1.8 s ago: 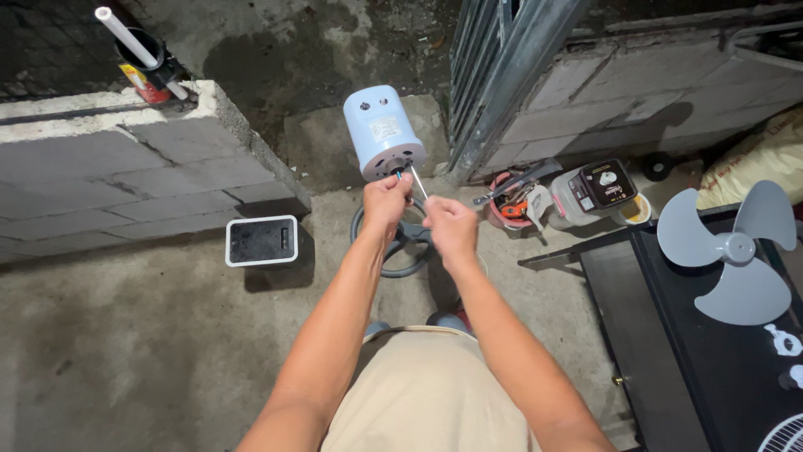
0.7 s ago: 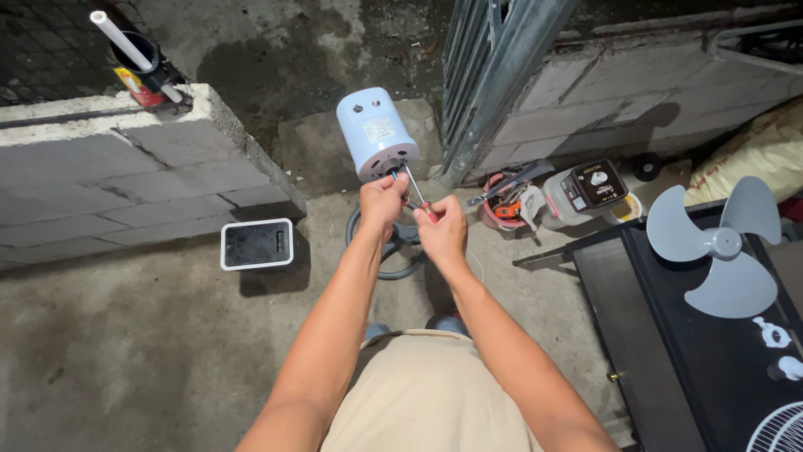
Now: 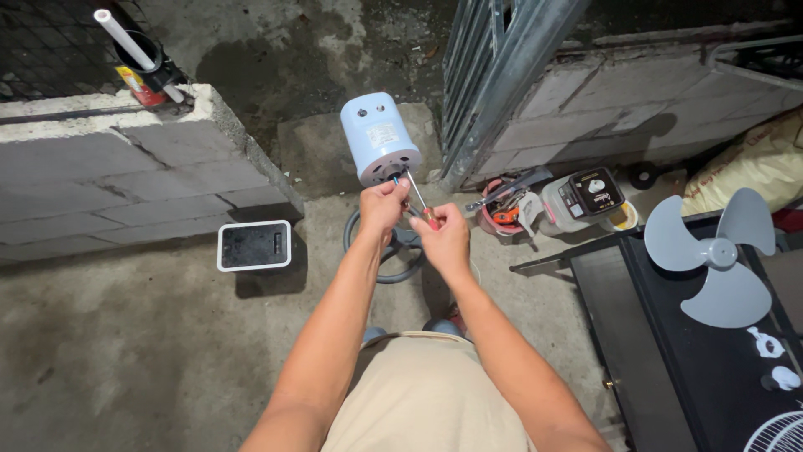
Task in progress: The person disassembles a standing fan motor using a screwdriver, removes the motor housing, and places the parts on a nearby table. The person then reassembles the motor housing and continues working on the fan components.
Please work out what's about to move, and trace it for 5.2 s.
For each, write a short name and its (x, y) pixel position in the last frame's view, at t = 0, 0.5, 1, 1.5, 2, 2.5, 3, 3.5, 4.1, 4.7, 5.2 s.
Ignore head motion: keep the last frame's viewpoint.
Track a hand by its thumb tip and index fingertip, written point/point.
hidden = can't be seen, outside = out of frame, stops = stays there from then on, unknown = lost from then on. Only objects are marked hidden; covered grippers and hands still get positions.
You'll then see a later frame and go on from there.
right hand: (414, 218)/(430, 216) (423, 210)/(420, 224) (419, 217)/(432, 221) (423, 213)/(430, 218) (418, 214)/(426, 218) (421, 210)/(430, 215) (427, 207)/(434, 209) (422, 206)/(425, 214) (435, 204)/(424, 219) (428, 208)/(428, 216) (420, 204)/(429, 212)

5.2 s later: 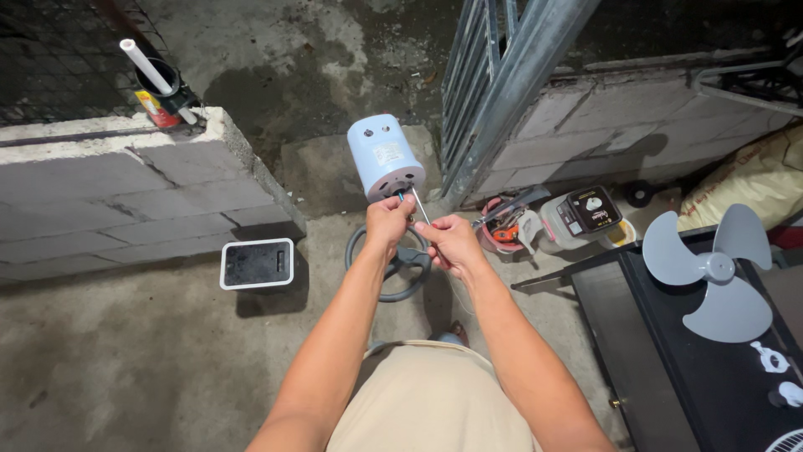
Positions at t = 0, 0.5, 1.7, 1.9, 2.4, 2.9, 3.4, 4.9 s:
right hand: (421, 221)/(429, 229) (422, 216)/(417, 221) (419, 202)/(419, 215) (422, 205)/(419, 213) (418, 206)/(422, 211) (423, 212)/(416, 220) (417, 210)/(420, 213) (415, 204)/(414, 212)

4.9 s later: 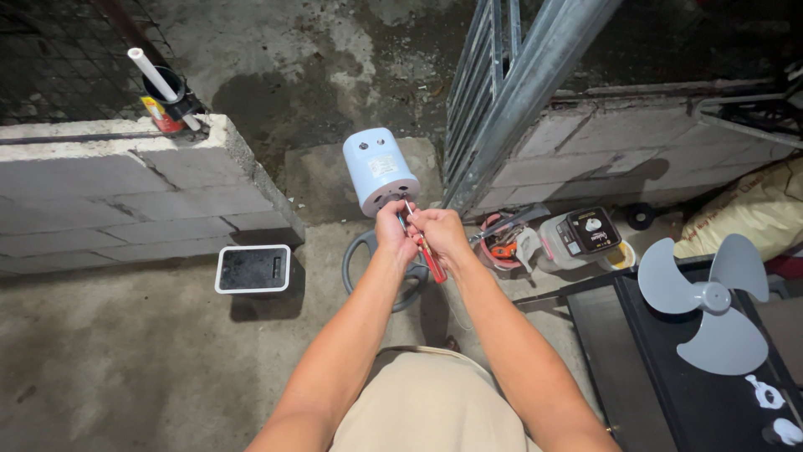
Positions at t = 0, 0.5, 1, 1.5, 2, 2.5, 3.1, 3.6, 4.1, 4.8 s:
right hand: (411, 215)/(410, 222) (414, 215)/(409, 219) (411, 214)/(411, 218) (408, 215)/(408, 221) (409, 209)/(407, 216) (406, 211)/(407, 214) (408, 209)/(407, 212) (411, 216)/(405, 223) (426, 243)/(418, 249) (418, 231)/(424, 247)

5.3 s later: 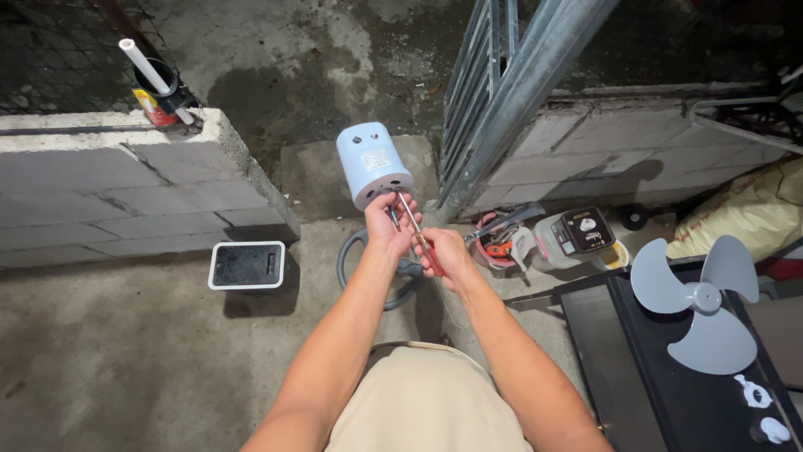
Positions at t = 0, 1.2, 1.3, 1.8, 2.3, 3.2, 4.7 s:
red-handled screwdriver: (420, 235) (417, 237) (418, 238) (419, 239) (420, 246) (429, 264) (532, 271)
left hand: (392, 195)/(399, 195) (397, 190)/(403, 195) (396, 190)/(403, 196) (394, 192)/(401, 196) (397, 197)/(404, 204) (404, 206)/(410, 211) (491, 243)/(492, 243)
right hand: (423, 229)/(417, 241) (412, 228)/(414, 243) (421, 229)/(414, 239) (419, 230)/(415, 240) (410, 242)/(413, 244) (420, 260)/(420, 260) (509, 259)/(508, 265)

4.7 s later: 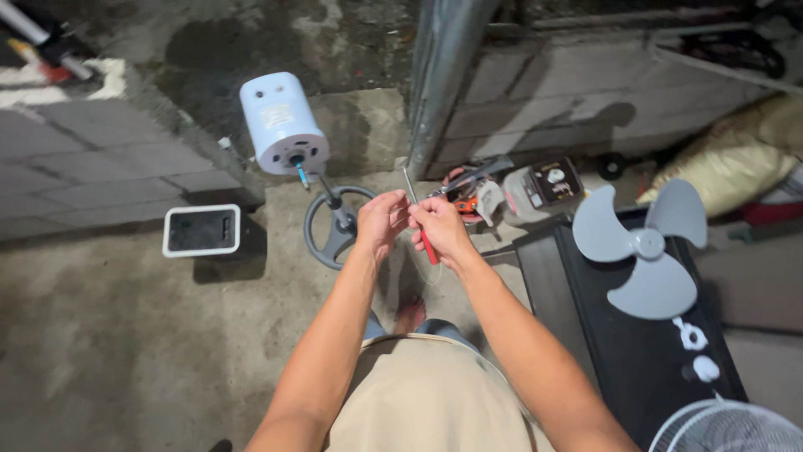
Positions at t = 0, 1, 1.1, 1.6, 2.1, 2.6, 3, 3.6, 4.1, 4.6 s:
red-handled screwdriver: (419, 216) (657, 355) (678, 367) (685, 371) (673, 361) stops
left hand: (398, 193)/(402, 193) (631, 320)/(631, 323) (651, 330)/(652, 333) (695, 357)/(690, 358) (750, 362)/(742, 357) (742, 357)/(736, 354) (743, 357)/(740, 354) (700, 332)/(690, 327) (545, 283)/(534, 277) (404, 252)/(394, 246)
right hand: (412, 207)/(413, 213) (650, 358)/(662, 344) (672, 370)/(680, 359) (677, 372)/(696, 377) (713, 377)/(715, 373) (736, 377)/(738, 378) (739, 378)/(741, 378) (716, 346)/(720, 345) (579, 297)/(580, 295) (468, 258)/(475, 251)

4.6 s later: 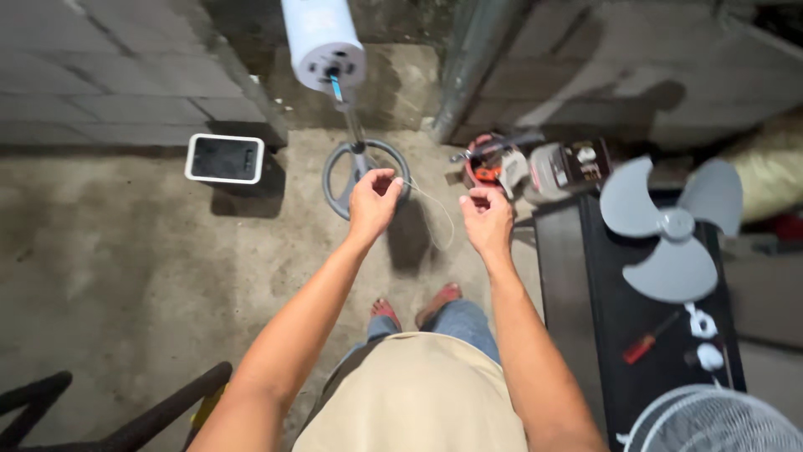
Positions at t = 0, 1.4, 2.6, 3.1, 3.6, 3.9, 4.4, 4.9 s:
round perforated motor cover: (331, 65) (312, 46) (312, 62) (325, 87) (379, 133) (471, 176) (627, 261) (683, 306)
left hand: (399, 182)/(392, 176) (333, 101)/(282, 40) (330, 108)/(287, 51) (333, 130)/(299, 77) (367, 162)/(356, 113) (446, 190)/(443, 143) (589, 260)/(581, 233) (651, 326)/(656, 273)
right hand: (464, 198)/(473, 193) (333, 100)/(347, 26) (332, 96)/(347, 41) (345, 111)/(360, 67) (399, 149)/(418, 118) (479, 190)/(506, 160) (610, 275)/(658, 258) (652, 316)/(686, 318)

